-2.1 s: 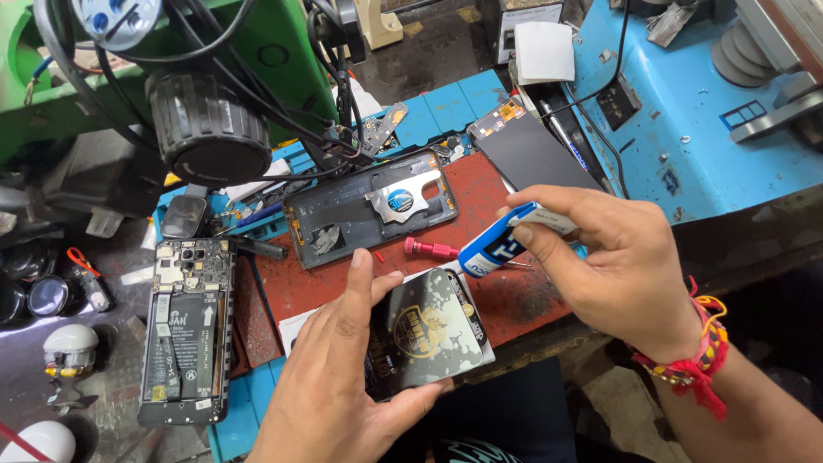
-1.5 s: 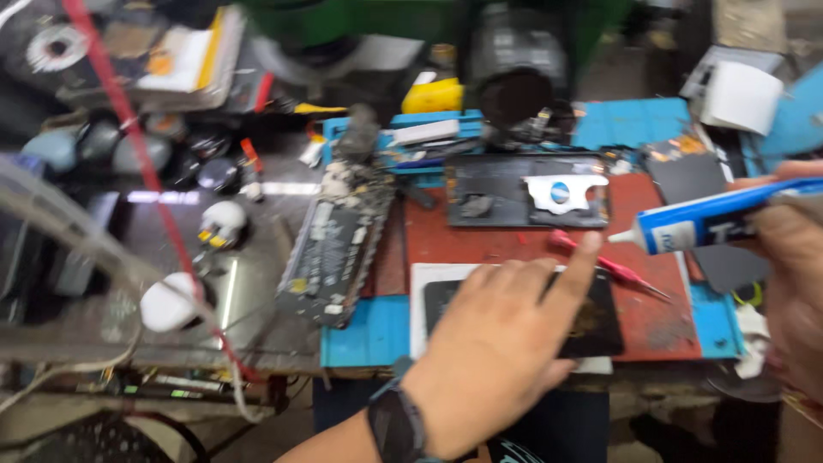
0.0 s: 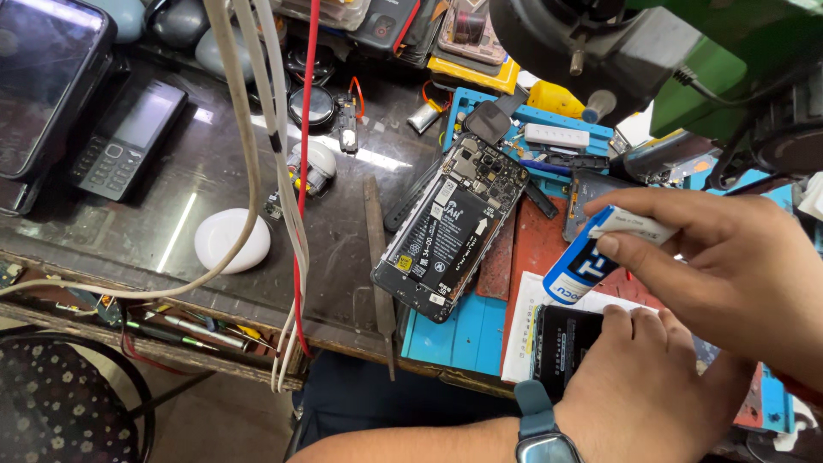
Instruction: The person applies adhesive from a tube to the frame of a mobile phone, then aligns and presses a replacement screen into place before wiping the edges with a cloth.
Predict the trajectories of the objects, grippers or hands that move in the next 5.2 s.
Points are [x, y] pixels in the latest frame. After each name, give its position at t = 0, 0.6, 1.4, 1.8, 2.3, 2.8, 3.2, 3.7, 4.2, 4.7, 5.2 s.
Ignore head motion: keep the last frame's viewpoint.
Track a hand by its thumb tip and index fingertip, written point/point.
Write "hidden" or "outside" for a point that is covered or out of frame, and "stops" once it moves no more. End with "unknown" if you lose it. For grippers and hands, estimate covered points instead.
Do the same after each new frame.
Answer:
blue T-7000 adhesive tube: [592, 260] [589, 263] [595, 266] [602, 271] [608, 273] [618, 280] [626, 281] [594, 274] [622, 214] [632, 227] [632, 227]
blue smartphone with black replacement screen: [604, 358] [602, 358] [600, 356] [603, 357] [607, 358] [608, 363] [608, 363] [608, 361] [626, 357] stops
left hand: [711, 381]/[728, 336] [713, 388]/[729, 337] [719, 389]/[706, 358] [719, 397]/[705, 363] [719, 399]/[697, 365] [717, 395]/[691, 353] [716, 390]/[690, 349] [718, 405]/[693, 383] [720, 395]/[710, 349] [723, 395]/[739, 328] [728, 394]/[758, 318]
right hand: [610, 247]/[599, 213] [602, 247]/[597, 217] [617, 255]/[608, 224] [626, 256]/[612, 228] [627, 264]/[617, 235] [638, 269]/[624, 242] [640, 270]/[627, 243] [616, 267]/[606, 234] [647, 221]/[645, 181] [772, 334]/[756, 273] [717, 431]/[734, 326]

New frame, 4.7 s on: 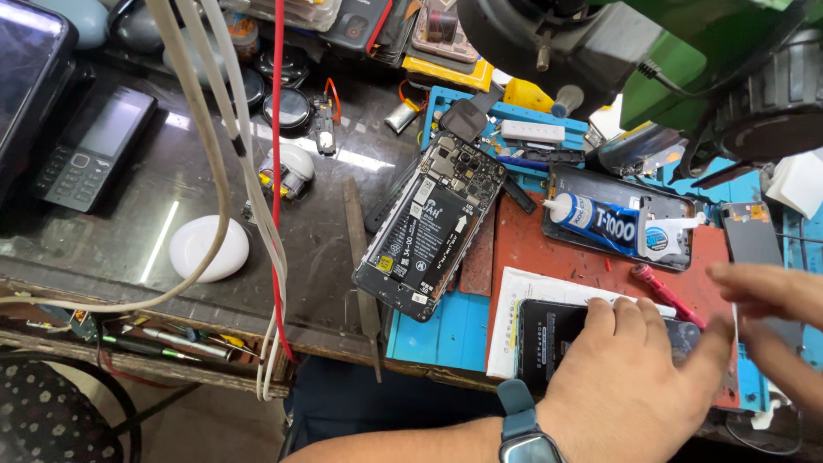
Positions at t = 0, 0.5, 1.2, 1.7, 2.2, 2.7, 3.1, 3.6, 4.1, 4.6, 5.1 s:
left hand: [697, 380]/[710, 314] [702, 378]/[725, 304] [512, 443]/[540, 354] [519, 409]/[530, 352] [523, 399]/[533, 350] [520, 395]/[535, 347] [520, 392]/[536, 347] [521, 389]/[538, 344] [523, 389]/[537, 341] [531, 398]/[538, 341] [567, 375]/[554, 339]
right hand: [740, 320]/[723, 262] [693, 416]/[705, 314] [680, 406]/[676, 321] [678, 411]/[664, 329] [673, 408]/[663, 327] [670, 413]/[661, 331] [670, 412]/[659, 332] [672, 410]/[665, 333] [669, 409]/[652, 324] [665, 414]/[653, 332] [660, 388]/[658, 315]

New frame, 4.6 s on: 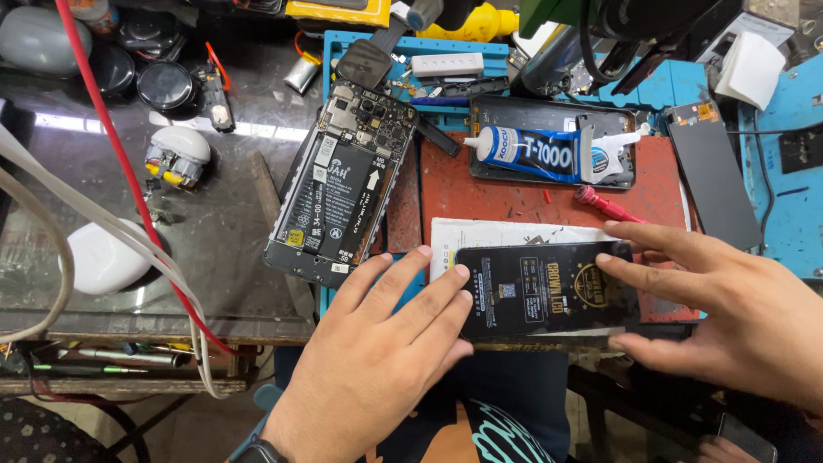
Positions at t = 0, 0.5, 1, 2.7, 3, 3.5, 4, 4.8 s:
blue smartphone with black replacement screen: [547, 291] [553, 295] [582, 310] [620, 325] [574, 412] [542, 425] [545, 422] [645, 331]
left hand: [464, 359]/[463, 299] [494, 330]/[475, 295] [526, 342]/[522, 287] [585, 351]/[579, 294] [530, 432]/[534, 397] unknown
right hand: [619, 344]/[602, 263] [611, 320]/[606, 244] [630, 320]/[628, 284] [620, 345]/[634, 283] [618, 419]/[598, 359] [610, 440]/[578, 414] [596, 439]/[566, 424] [668, 346]/[742, 279]

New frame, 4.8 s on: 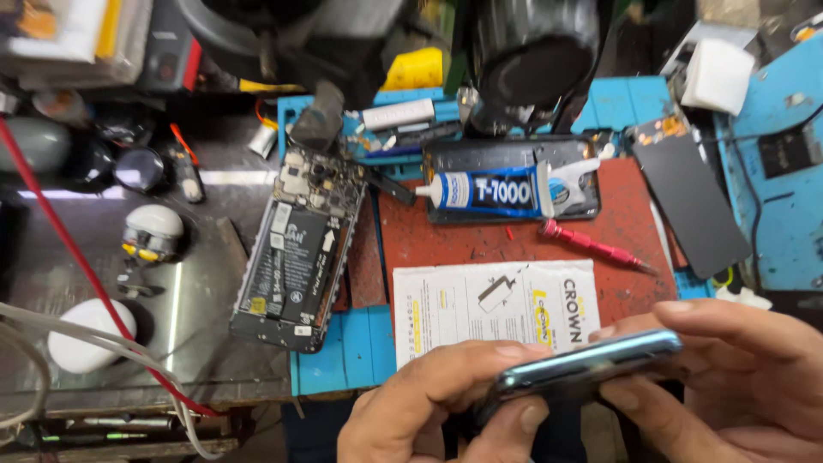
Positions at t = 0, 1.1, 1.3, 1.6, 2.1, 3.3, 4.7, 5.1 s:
blue smartphone with black replacement screen: [579, 370] [542, 347] [533, 331] [471, 329] [477, 327] [485, 327] [525, 317] [520, 327]
left hand: [524, 404]/[500, 354] [522, 332]/[525, 294] [539, 317]/[537, 297] [544, 354]/[536, 279] [520, 381]/[522, 271] [533, 381]/[536, 254] [605, 390]/[474, 337] [591, 396]/[442, 345]
right hand: [617, 380]/[673, 308] [613, 374]/[610, 294] [629, 353]/[625, 298] [624, 369]/[628, 315] [612, 318]/[600, 278] [628, 315]/[620, 275] [576, 352]/[579, 304] [578, 352]/[578, 308]

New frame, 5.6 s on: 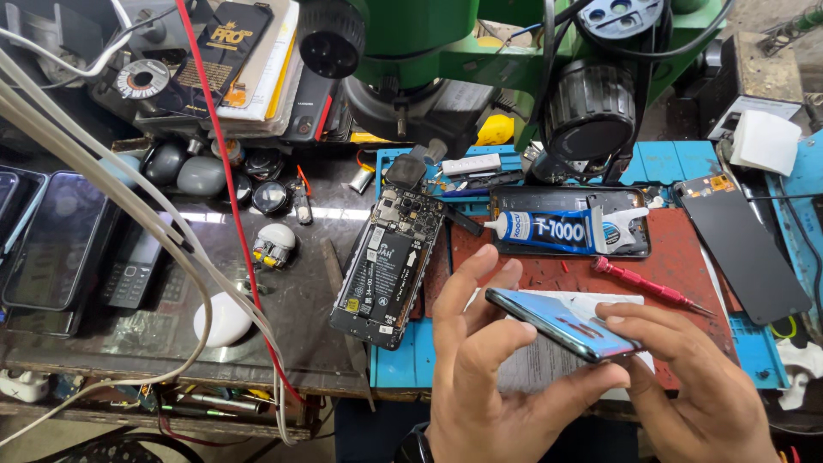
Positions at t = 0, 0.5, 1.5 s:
blue smartphone with black replacement screen: [563, 324] [561, 325] [551, 376]
left hand: [621, 385]/[522, 325] [622, 390]/[530, 322] [589, 448]/[492, 381]
right hand: [631, 364]/[621, 321] [628, 366]/[618, 320] [598, 435]/[539, 309]

